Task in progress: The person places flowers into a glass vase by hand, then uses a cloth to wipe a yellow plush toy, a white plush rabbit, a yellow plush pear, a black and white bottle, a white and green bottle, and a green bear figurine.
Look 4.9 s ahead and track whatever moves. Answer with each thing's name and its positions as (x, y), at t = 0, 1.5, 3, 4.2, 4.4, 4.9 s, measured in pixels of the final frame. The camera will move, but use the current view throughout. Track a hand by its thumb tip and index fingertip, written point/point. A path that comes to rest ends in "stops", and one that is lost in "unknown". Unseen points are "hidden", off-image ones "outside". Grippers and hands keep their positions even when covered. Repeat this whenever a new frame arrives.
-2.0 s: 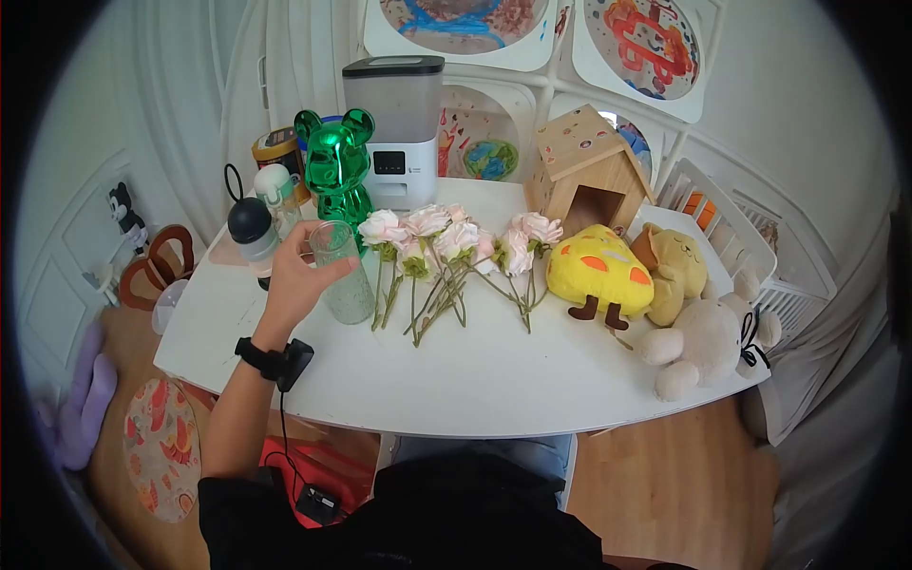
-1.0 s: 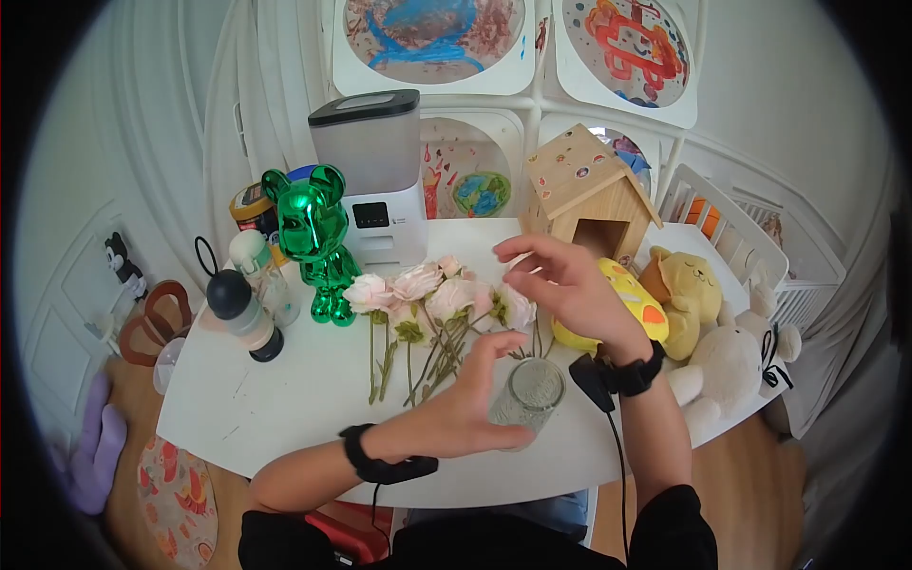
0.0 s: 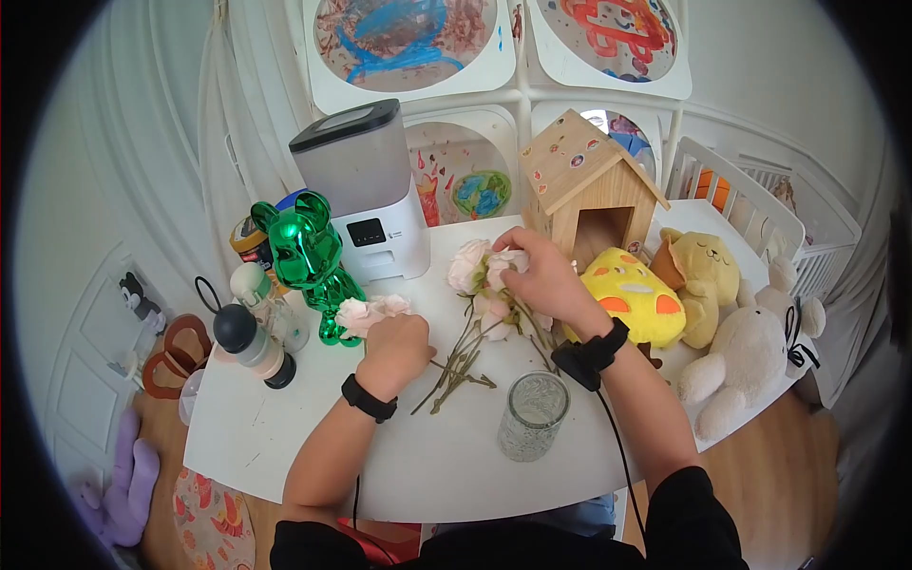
clear glass vase: (532, 418) (532, 418) (532, 418) (491, 405) (496, 405) (498, 418)
pink rose with dark leaves: (472, 268) (583, 162) (324, 231) (465, 284) (437, 290) (380, 353)
pale pink rose: hidden hidden hidden (613, 165) (660, 166) (563, 259)
left hand: (425, 355)/(416, 350) (497, 320)/(495, 281) (475, 343)/(491, 352) (477, 326)/(479, 362) (465, 325)/(485, 358) (497, 397)/(519, 407)
right hand: (508, 274)/(503, 252) (528, 224)/(505, 204) (536, 253)/(528, 242) (622, 161)/(625, 154) (697, 174)/(692, 151) (563, 245)/(569, 231)

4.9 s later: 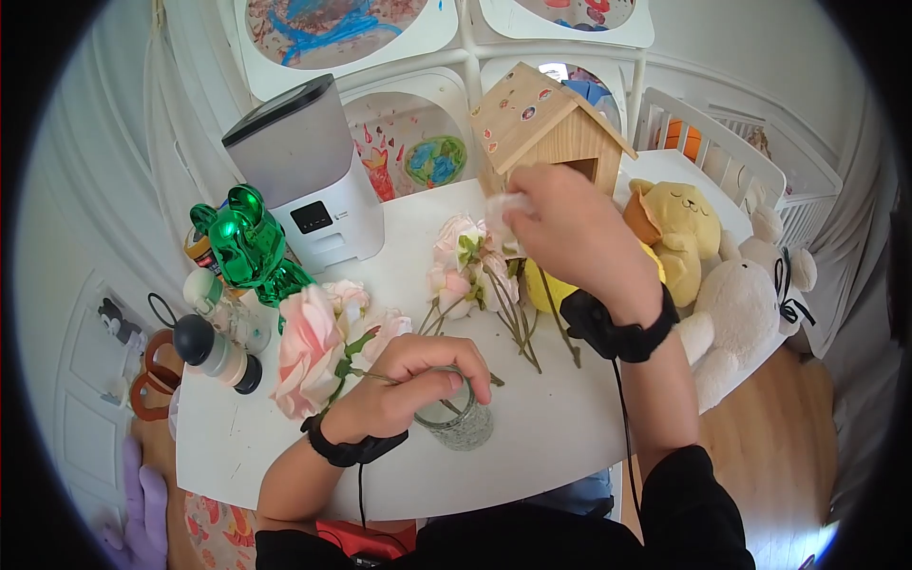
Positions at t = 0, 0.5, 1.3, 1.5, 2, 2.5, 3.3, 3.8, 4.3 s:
clear glass vase: (456, 410) (455, 411) (444, 395) (450, 401) (448, 404) (442, 407) (432, 401) (430, 398) (446, 399)
pink rose with dark leaves: (314, 353) (314, 334) (301, 339) (289, 348) (308, 350) (306, 336) (293, 335) (293, 337) (326, 369)
pale pink rose: (513, 221) (484, 360) stops
large open pink rose: hidden (454, 255) (539, 156) (359, 308) (411, 311) (410, 310) (377, 297) (368, 303) (404, 312)
pink rose with bud: hidden hidden hidden hidden (485, 247) (494, 199) (636, 124) (440, 206) (435, 236)
left hand: (450, 389)/(477, 397) (446, 388)/(474, 397) (376, 315)/(470, 345) (381, 342)/(429, 308) (439, 332)/(476, 319) (446, 334)/(475, 329) (406, 323)/(462, 346) (410, 324)/(462, 328) (423, 342)/(446, 346)
right hand: (513, 205)/(519, 188) (459, 262)/(452, 233) (675, 326)/(693, 154) (437, 322)/(379, 286) (486, 232)/(445, 198) (520, 203)/(511, 190) (688, 213)/(719, 129) (508, 260)/(494, 258) (495, 235)/(466, 218)

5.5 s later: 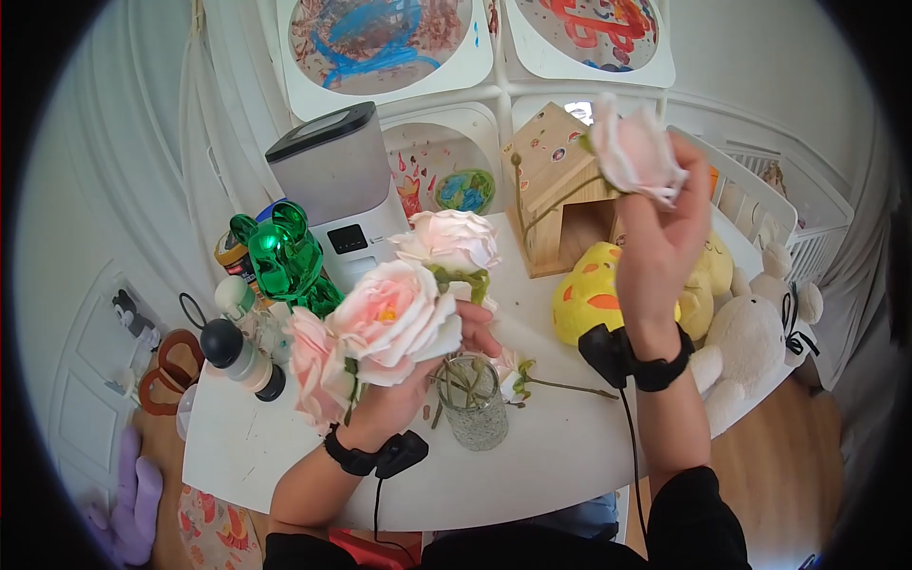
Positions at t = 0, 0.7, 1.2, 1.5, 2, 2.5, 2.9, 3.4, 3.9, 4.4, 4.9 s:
clear glass vase: (475, 405) (470, 407) (471, 407) (476, 411) (488, 416) (474, 419) (389, 454) (408, 418) (433, 412) (430, 411) (444, 415)
pink rose with dark leaves: (318, 368) (326, 364) (337, 372) (349, 373) (342, 381) (323, 452) (258, 499) (328, 442) (343, 423) (325, 433) (376, 438)
large open pink rose: (395, 319) (390, 317) (401, 328) (425, 332) (394, 307) (326, 365) (239, 412) (307, 355) (329, 331) (327, 346) (335, 349)
pink rose with bud: (450, 245) (431, 242) (431, 244) (424, 252) (432, 238) (354, 279) (245, 345) (303, 287) (314, 275) (320, 280) (313, 287)
pale pink rose with side shoot: (631, 157) (650, 184) (502, 282) (498, 298) (466, 311) (420, 328) (312, 358) (383, 305) (399, 286) hidden hidden
pale pink rose: hidden hidden hidden hidden hidden hidden (425, 294) (539, 250) (555, 187) (408, 281) (429, 277)
small pale pink rose: hidden hidden hidden hidden hidden hidden (420, 361) (513, 359) (518, 356) (523, 353) (527, 350)
left hand: (450, 336)/(482, 312) (442, 324)/(459, 279) (439, 343)/(460, 309) (453, 362)/(446, 320) (462, 363)/(468, 339) (428, 383)/(424, 359) (331, 415)/(317, 392) (390, 361)/(377, 346) (387, 347)/(382, 339) (410, 365)/(401, 338) (411, 366)/(406, 341)
right hand: (629, 192)/(647, 147) (658, 243)/(650, 144) (528, 315)/(503, 256) (507, 337)/(471, 253) (458, 325)/(446, 304) (439, 351)/(420, 289) (458, 373)/(446, 357) (523, 313)/(520, 305) (500, 324)/(481, 307) (448, 381)/(412, 366) (478, 277)/(467, 269)

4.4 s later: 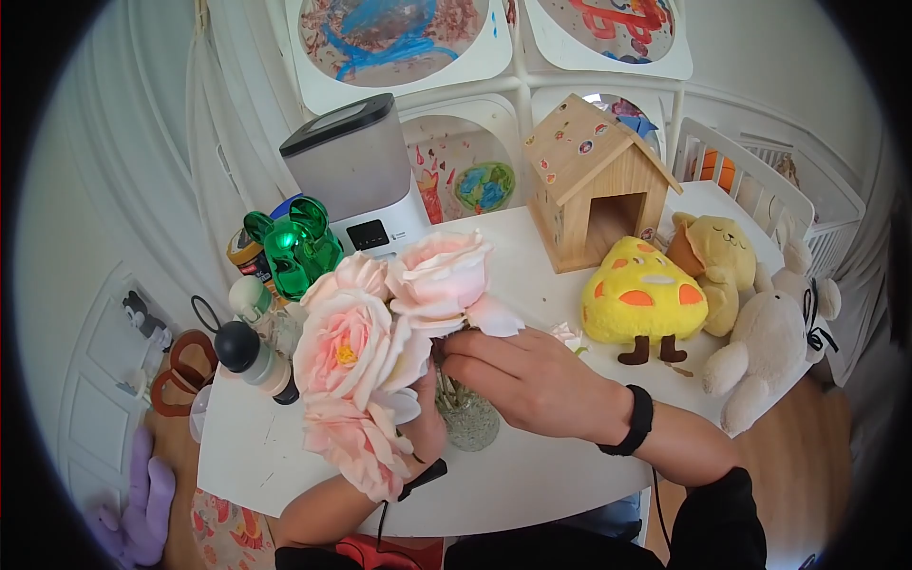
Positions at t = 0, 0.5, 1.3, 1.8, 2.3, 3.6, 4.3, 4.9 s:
clear glass vase: (469, 418) (480, 420) (478, 409) (474, 413) (471, 416) (378, 435) (337, 481) (471, 412)
pink rose with dark leaves: (356, 445) (409, 446) (383, 460) (370, 477) (369, 450) (251, 487) (240, 521) (394, 383)
pale pink rose: (575, 394) (575, 394) (575, 394) hidden hidden (463, 372) (487, 334) (487, 334)
large open pink rose: (356, 352) (364, 354) (347, 364) (317, 358) (320, 361) (183, 405) (176, 452) (316, 329)
pink rose with bud: (346, 281) (339, 288) (332, 293) (324, 293) (318, 293) (210, 330) (162, 402) (281, 302)
pale pink rose: (445, 281) (462, 275) (429, 275) (411, 268) (394, 261) hidden (205, 380) (377, 246)
open pink rose with side shoot: hidden hidden (737, 158) (547, 356) (475, 320) (276, 358) (274, 405) (449, 271)
open pink rose: (415, 319) (415, 319) (415, 319) (415, 319) (415, 319) (415, 319) (403, 311) (744, 202)
left hand: (446, 369)/(436, 341) (446, 370)/(439, 343) (451, 357)/(449, 350) (448, 333)/(437, 319) (420, 387)/(408, 366) (319, 407)/(317, 398) (317, 474)/(312, 446) (415, 366)/(423, 326)
right hand: (487, 385)/(451, 371) (512, 274)/(500, 266) (659, 168)/(647, 148) (540, 404)/(513, 304) (476, 384)/(455, 323) (471, 378)/(467, 366) (412, 324)/(416, 300) (764, 293)/(788, 210)

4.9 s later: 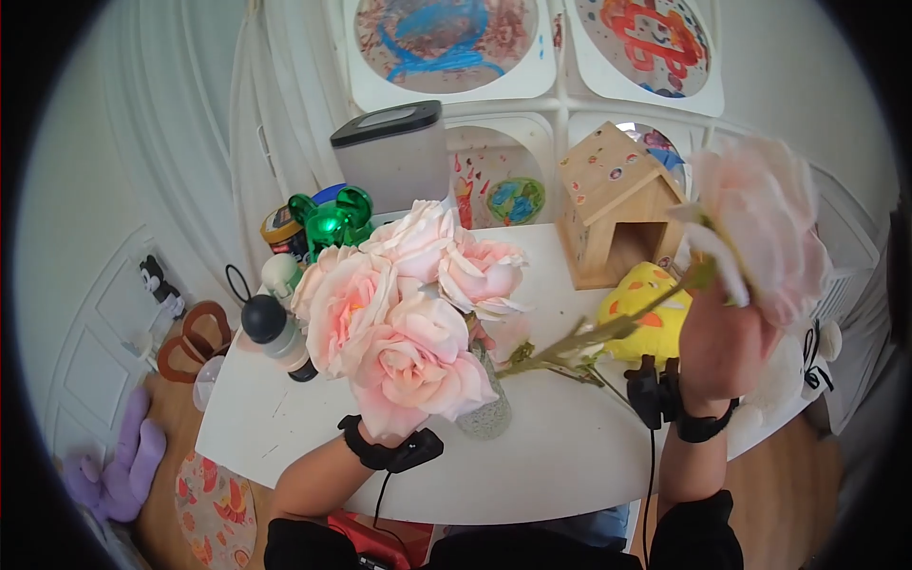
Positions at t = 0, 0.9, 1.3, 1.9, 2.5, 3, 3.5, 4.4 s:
clear glass vase: (484, 406) (502, 420) hidden hidden (485, 393) (486, 386) stops
pink rose with dark leaves: (416, 370) (401, 393) (398, 405) (421, 434) (409, 372) (427, 394) (406, 371) (410, 369)
pale pink rose: (509, 342) (509, 342) (509, 342) (509, 342) (509, 342) (605, 210) (688, 249) (586, 249)
large open pink rose: (349, 311) (372, 308) (375, 315) (383, 344) (340, 316) (353, 338) (347, 306) (355, 306)
pink rose with bud: (319, 281) (374, 257) hidden hidden (333, 267) (332, 280) hidden hidden
open pink rose with side shoot: (480, 274) hidden hidden hidden (491, 278) (509, 281) hidden hidden
open pink rose: (748, 235) (540, 312) (498, 321) (454, 283) (421, 261) (434, 279) (425, 266) (426, 266)
left hand: (438, 357)/(450, 321) (459, 361)/(478, 327) (454, 357)/(473, 321) (445, 370)/(465, 332) (408, 339)/(433, 307) (372, 362)/(398, 332) (373, 335)/(406, 304) (374, 316)/(413, 287)
right hand: (759, 315)/(787, 245) (551, 367)/(560, 331) (520, 362)/(501, 325) (488, 433)/(481, 339) (549, 279)/(549, 251) (583, 217)/(600, 207) (642, 299)/(681, 254) (572, 286)/(586, 239)

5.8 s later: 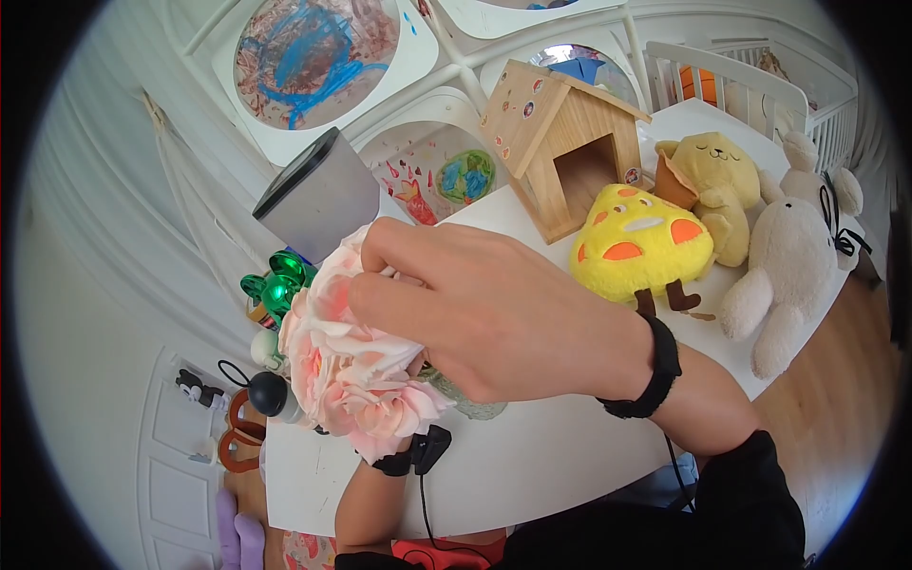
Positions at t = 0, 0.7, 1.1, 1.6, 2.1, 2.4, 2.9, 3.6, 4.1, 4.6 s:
clear glass vase: (473, 402) (467, 398) (468, 390) hidden hidden hidden hidden hidden hidden (466, 442)
pink rose with dark leaves: (382, 409) (377, 411) (376, 413) hidden hidden hidden hidden hidden hidden (416, 425)
pale pink rose: (363, 321) (383, 291) (401, 287) (539, 211) (396, 352) (378, 366) (387, 318) (399, 370) (400, 385) (398, 394)
large open pink rose: (309, 356) (306, 355) (306, 356) hidden hidden hidden hidden hidden hidden (356, 376)
open pink rose: (339, 271) hidden hidden hidden hidden hidden hidden hidden hidden (368, 283)
left hand: (336, 374)/(359, 331) (350, 367)/(355, 337) (351, 358)/(350, 334) unknown
right hand: (414, 331)/(367, 306) (425, 319)/(374, 277) (424, 298)/(381, 265) (469, 257)/(419, 203) (406, 349)/(366, 317) (423, 379)/(378, 340) (401, 327)/(358, 293) (443, 394)/(418, 378) (492, 389)/(446, 364) (414, 473)/(347, 409)

